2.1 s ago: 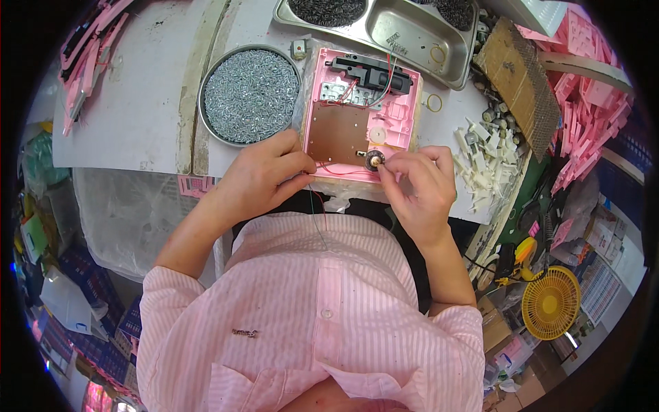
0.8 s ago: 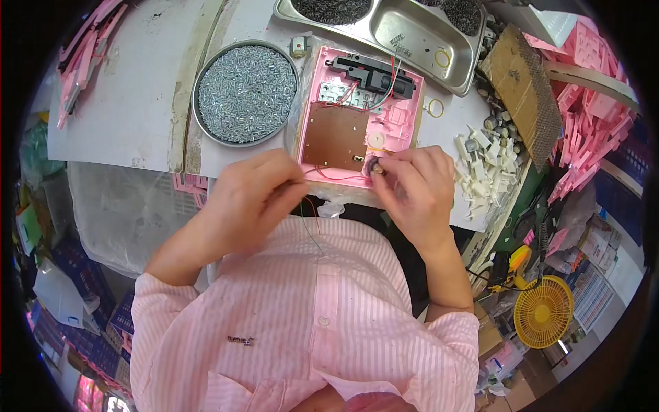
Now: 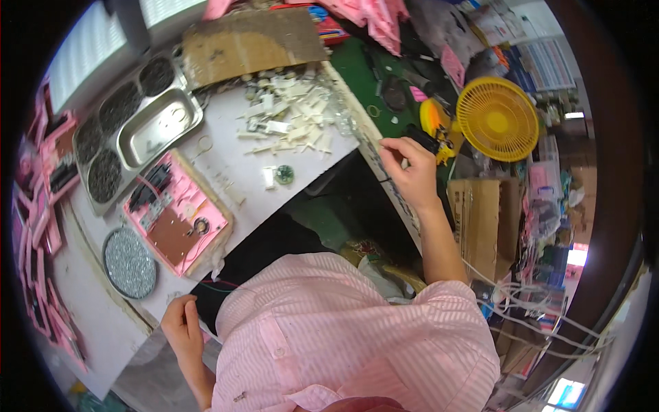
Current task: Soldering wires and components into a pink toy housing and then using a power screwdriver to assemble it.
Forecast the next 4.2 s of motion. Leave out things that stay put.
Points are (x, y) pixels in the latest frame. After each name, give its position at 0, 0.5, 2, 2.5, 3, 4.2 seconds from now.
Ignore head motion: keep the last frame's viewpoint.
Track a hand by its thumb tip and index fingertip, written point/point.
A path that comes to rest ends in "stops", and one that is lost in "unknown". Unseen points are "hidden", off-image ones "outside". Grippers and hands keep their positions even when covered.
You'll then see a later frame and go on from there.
white ribbed foam tray: (103, 43) (103, 43) hidden (52, 336) (85, 341) (62, 289)
left hand: (188, 302)/(193, 301) (203, 291)/(200, 288) unknown
right hand: (381, 150)/(383, 142) (430, 207)/(441, 186) (430, 205)/(444, 176) (426, 192)/(430, 163) (339, 189)/(322, 149) (294, 141)/(287, 133)

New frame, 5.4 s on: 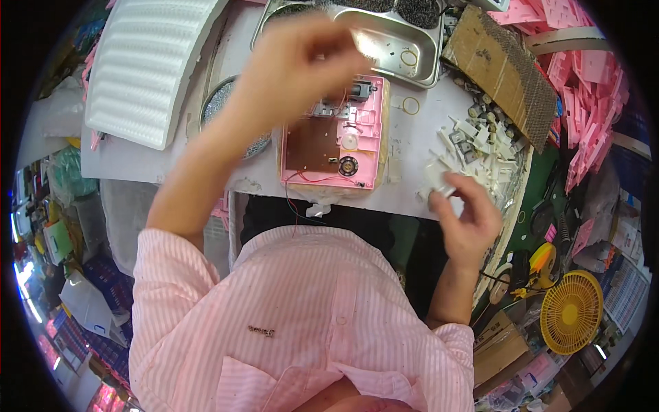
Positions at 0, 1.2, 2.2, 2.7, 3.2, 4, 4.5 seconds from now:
small silver motor: hidden hidden hidden (451, 115) (419, 164) (491, 196) (473, 202)
white plastic latch piece: (440, 180) (363, 144) stops
left hand: (367, 71)/(367, 67) (333, 177)/(335, 158) (329, 175)/(351, 158) (358, 169)/(368, 142) (409, 181)/(408, 161) (479, 27)/(475, 24) (509, 35)/(500, 28)
right hand: (429, 194)/(444, 177) (387, 155)/(381, 138) (473, 114)/(484, 119) (458, 129)/(461, 127) (430, 173)/(437, 157) (492, 217)/(490, 176) (467, 217)/(476, 190)

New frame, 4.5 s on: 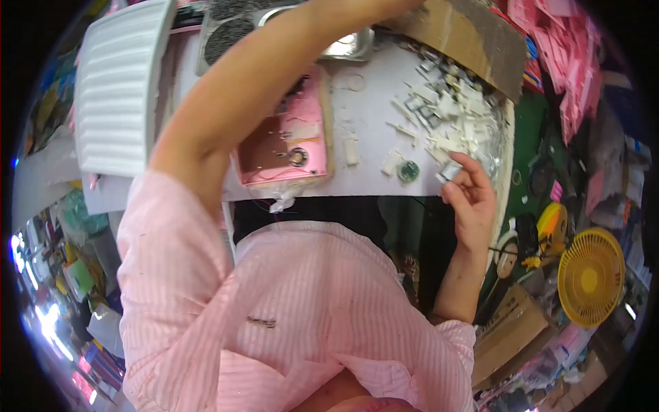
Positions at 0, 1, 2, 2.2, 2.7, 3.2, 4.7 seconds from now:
small silver motor: (450, 171) (364, 187) (332, 204) (329, 204) (355, 131) (320, 101) (310, 103)
bunch of thin red, white and green wires: (278, 87) (278, 87) (278, 87) (278, 87) (278, 87) (257, 106) (288, 96)
left hand: outside (332, 201)/(330, 172) (315, 208)/(305, 196) (312, 207)/(303, 196) (295, 112)/(280, 98) (268, 107)/(261, 104) (286, 118)/(282, 110)
right hand: (446, 188)/(453, 158) (359, 205)/(368, 162) (327, 217)/(323, 193) (325, 217)/(321, 195) (355, 143)/(354, 120) (326, 113)/(325, 94) (298, 111)/(295, 100)

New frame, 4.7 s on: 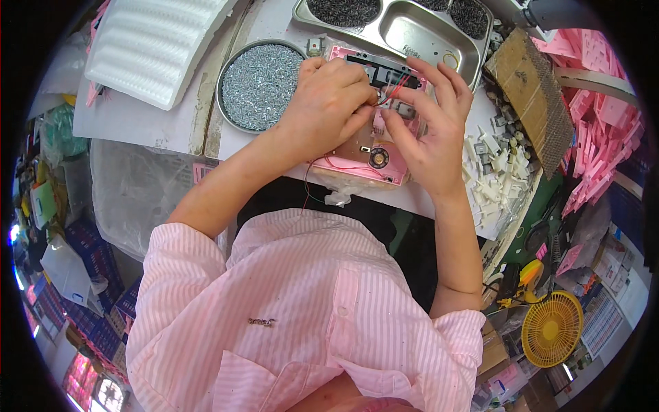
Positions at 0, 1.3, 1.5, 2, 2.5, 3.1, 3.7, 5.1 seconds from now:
bunch of thin red, white and green wires: (389, 93) (393, 104) (394, 104) (369, 96) (395, 119) (384, 118) (398, 113) (395, 115)
left hand: (369, 111)/(370, 101) (367, 108)/(369, 94) (368, 108)/(369, 98) (363, 103)/(359, 89) (383, 139)/(402, 106) (366, 115)/(369, 111) (394, 112)/(393, 105) (397, 119)/(395, 112)
right hand: (391, 112)/(396, 101) (386, 111)/(391, 102) (387, 112)/(393, 103) (380, 106)/(384, 98) (400, 132)/(407, 126) (539, 270)/(542, 268) (537, 318)/(547, 299) (443, 193)/(450, 181)

